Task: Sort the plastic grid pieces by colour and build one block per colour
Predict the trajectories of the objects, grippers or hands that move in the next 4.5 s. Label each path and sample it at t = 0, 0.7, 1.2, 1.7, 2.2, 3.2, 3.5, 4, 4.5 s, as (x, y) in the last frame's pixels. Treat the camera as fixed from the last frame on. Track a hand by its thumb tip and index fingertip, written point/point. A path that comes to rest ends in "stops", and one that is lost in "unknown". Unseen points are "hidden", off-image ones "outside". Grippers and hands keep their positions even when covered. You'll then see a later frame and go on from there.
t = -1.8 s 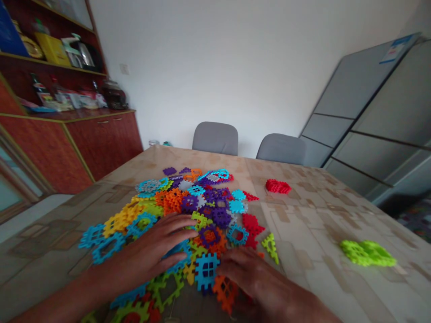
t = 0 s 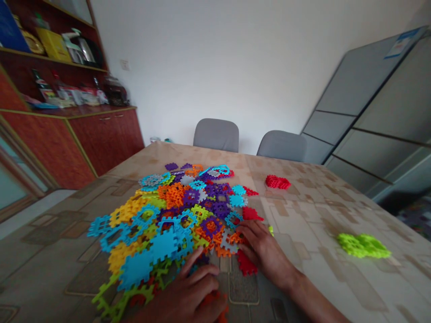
orange window tile: (215, 307) (215, 305) (215, 305) (215, 285) (215, 281) (217, 273) stops
solid blue square tile: (162, 245) (162, 245) (164, 244) (166, 243) (167, 232) (206, 245) (217, 231) (222, 318) (222, 318)
solid blue square tile: (135, 269) (135, 269) (141, 261) (146, 252) (152, 243) (185, 254) (179, 254) (195, 263) hidden
left hand: (219, 312)/(228, 305) (220, 308)/(225, 307) (181, 252)/(193, 232) (159, 252)/(182, 223) (166, 241)/(180, 203) (183, 257)/(202, 227) (177, 237)/(191, 217) (175, 259)/(202, 255) unknown
right hand: (240, 242)/(232, 233) (246, 223)/(238, 223) (247, 226)/(239, 219) (218, 296)/(207, 267) (184, 322)/(186, 258) (213, 244)/(217, 251) (225, 231)/(228, 237) (241, 316)/(229, 305) (245, 289)/(238, 281)

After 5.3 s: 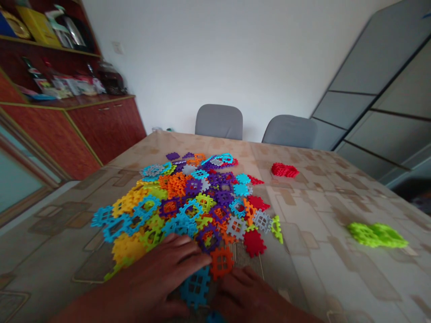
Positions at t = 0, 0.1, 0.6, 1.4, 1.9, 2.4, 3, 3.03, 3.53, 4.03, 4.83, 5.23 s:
solid blue square tile: (236, 302) (237, 301) (240, 297) (263, 285) (265, 283) hidden hidden hidden (261, 289) (271, 288) hidden hidden
blue arch tile: hidden hidden hidden hidden (198, 268) (218, 304) (223, 308) (223, 308) (239, 302) stops
blue arch tile: (191, 211) (191, 211) (191, 211) (191, 211) (191, 211) (191, 211) (191, 211) (191, 211) (191, 211) (191, 211) (194, 215) (217, 257)
left hand: (191, 295)/(210, 259) (185, 260)/(197, 235) (171, 251)/(189, 219) (179, 306)/(217, 268) (191, 271)/(211, 256) (199, 297)/(221, 272) (169, 316)/(219, 285) (168, 314)/(220, 287) outside/(219, 274) outside/(220, 287) (192, 224)/(198, 197) (207, 268)/(210, 227)
right hand: (214, 314)/(214, 305) (214, 311)/(218, 306) (239, 282)/(238, 277) (268, 307)/(248, 259) (260, 290)/(248, 269) (236, 300)/(231, 282) (224, 294)/(224, 285) (224, 294)/(224, 285) (249, 292)/(241, 272) (264, 302)/(248, 262) (243, 296)/(238, 271) (231, 285)/(225, 244)

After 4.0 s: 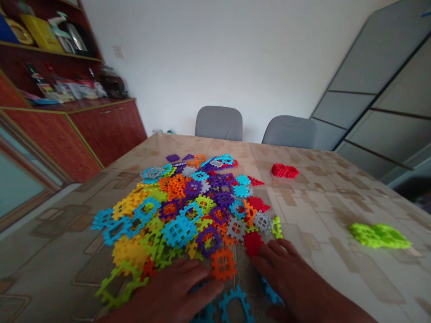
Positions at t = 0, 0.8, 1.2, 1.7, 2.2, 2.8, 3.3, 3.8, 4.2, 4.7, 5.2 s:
blue arch tile: (191, 214) (193, 217) (217, 259) (239, 269) (240, 300) (241, 299) stops
blue four-pane window tile: (176, 231) hidden hidden hidden (180, 245) (185, 242) (203, 315) (199, 304) (200, 302) hidden hidden
blue four-pane window tile: hidden hidden hidden hidden hidden hidden (187, 242) (187, 242) (186, 247) (201, 306) (200, 303)
left hand: outside/(220, 289) (192, 226)/(197, 199) (207, 270)/(210, 229) (198, 256)/(208, 224) (182, 258)/(199, 222) (182, 251)/(200, 217) outside/(232, 284) (198, 296)/(217, 253) (187, 251)/(203, 220) outside/(220, 270) outside/(222, 267)
right hand: (265, 304)/(248, 263) (243, 299)/(239, 273) (230, 288)/(224, 245) (245, 296)/(225, 253) (241, 311)/(226, 279) (242, 309)/(229, 280) (249, 274)/(241, 261) (249, 274)/(242, 266) (252, 276)/(241, 267) (248, 275)/(241, 266) (250, 319)/(237, 273)

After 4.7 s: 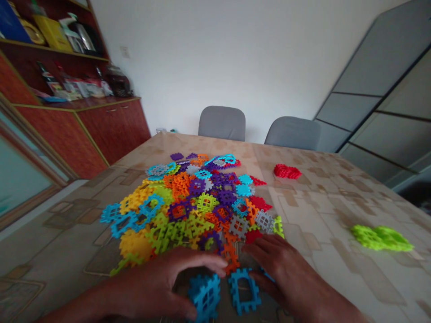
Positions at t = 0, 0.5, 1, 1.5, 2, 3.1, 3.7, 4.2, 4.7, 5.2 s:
blue tile with rounded opening: (241, 207) (241, 207) (241, 207) (241, 207) (238, 206) (240, 242) (245, 286) (243, 288) (242, 292) (243, 286)
blue arch tile: (152, 205) (152, 205) (152, 205) (152, 205) (152, 205) (156, 204) (171, 219) (178, 233) (181, 237) (180, 236)
left hand: (196, 318)/(223, 265) outside/(224, 262) outside/(226, 271) outside/(227, 269) unknown
right hand: (249, 272)/(242, 262) (251, 313)/(239, 269) (246, 322)/(231, 268) (245, 302)/(234, 272) (236, 213)/(239, 204) (251, 242)/(243, 232) (261, 284)/(253, 272) (245, 291)/(236, 271) (244, 298)/(227, 271) (240, 310)/(237, 249)

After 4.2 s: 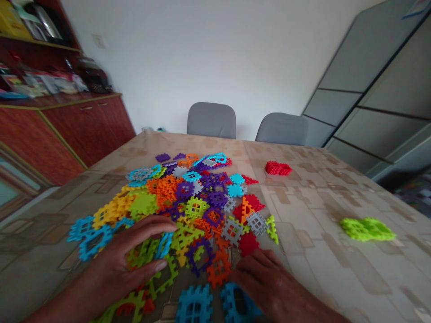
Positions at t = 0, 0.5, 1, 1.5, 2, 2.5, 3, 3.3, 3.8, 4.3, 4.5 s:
blue arch tile: (164, 245) (166, 251) (165, 249) (171, 266) (189, 288) (226, 283) (236, 300) (234, 306) (238, 296) stops
bunch of blue grid tiles: (82, 229) (82, 229) (82, 229) (82, 229) (82, 229) (82, 229) (81, 233) (80, 235) (90, 236) (82, 228) (75, 228)
left hand: (161, 257)/(172, 229) (167, 261)/(177, 235) (167, 258)/(177, 234) (166, 281)/(172, 252) (184, 321)/(182, 278) (174, 280)/(189, 245) (115, 234)/(120, 217) (100, 228)/(108, 214) (106, 242)/(116, 213) (82, 235)/(93, 216) (84, 233)/(94, 219)
right hand: (239, 303)/(229, 281) (238, 312)/(218, 284) (234, 322)/(229, 256) (240, 310)/(217, 282) outside/(214, 270) (240, 278)/(233, 277) (235, 305)/(248, 292) (229, 298)/(228, 282) (238, 284)/(225, 273) (235, 299)/(230, 276) (231, 293)/(229, 273)

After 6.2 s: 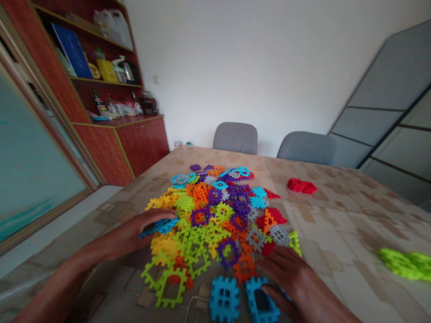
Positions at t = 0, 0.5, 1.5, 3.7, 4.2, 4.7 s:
bunch of blue grid tiles: (159, 227) (162, 225) (225, 299) (222, 289) (223, 291) (227, 297)
left hand: (157, 233)/(174, 218) (167, 235)/(175, 213) (223, 322)/(226, 261) (204, 297)/(218, 262) (206, 305)/(224, 266) outside/(227, 274)

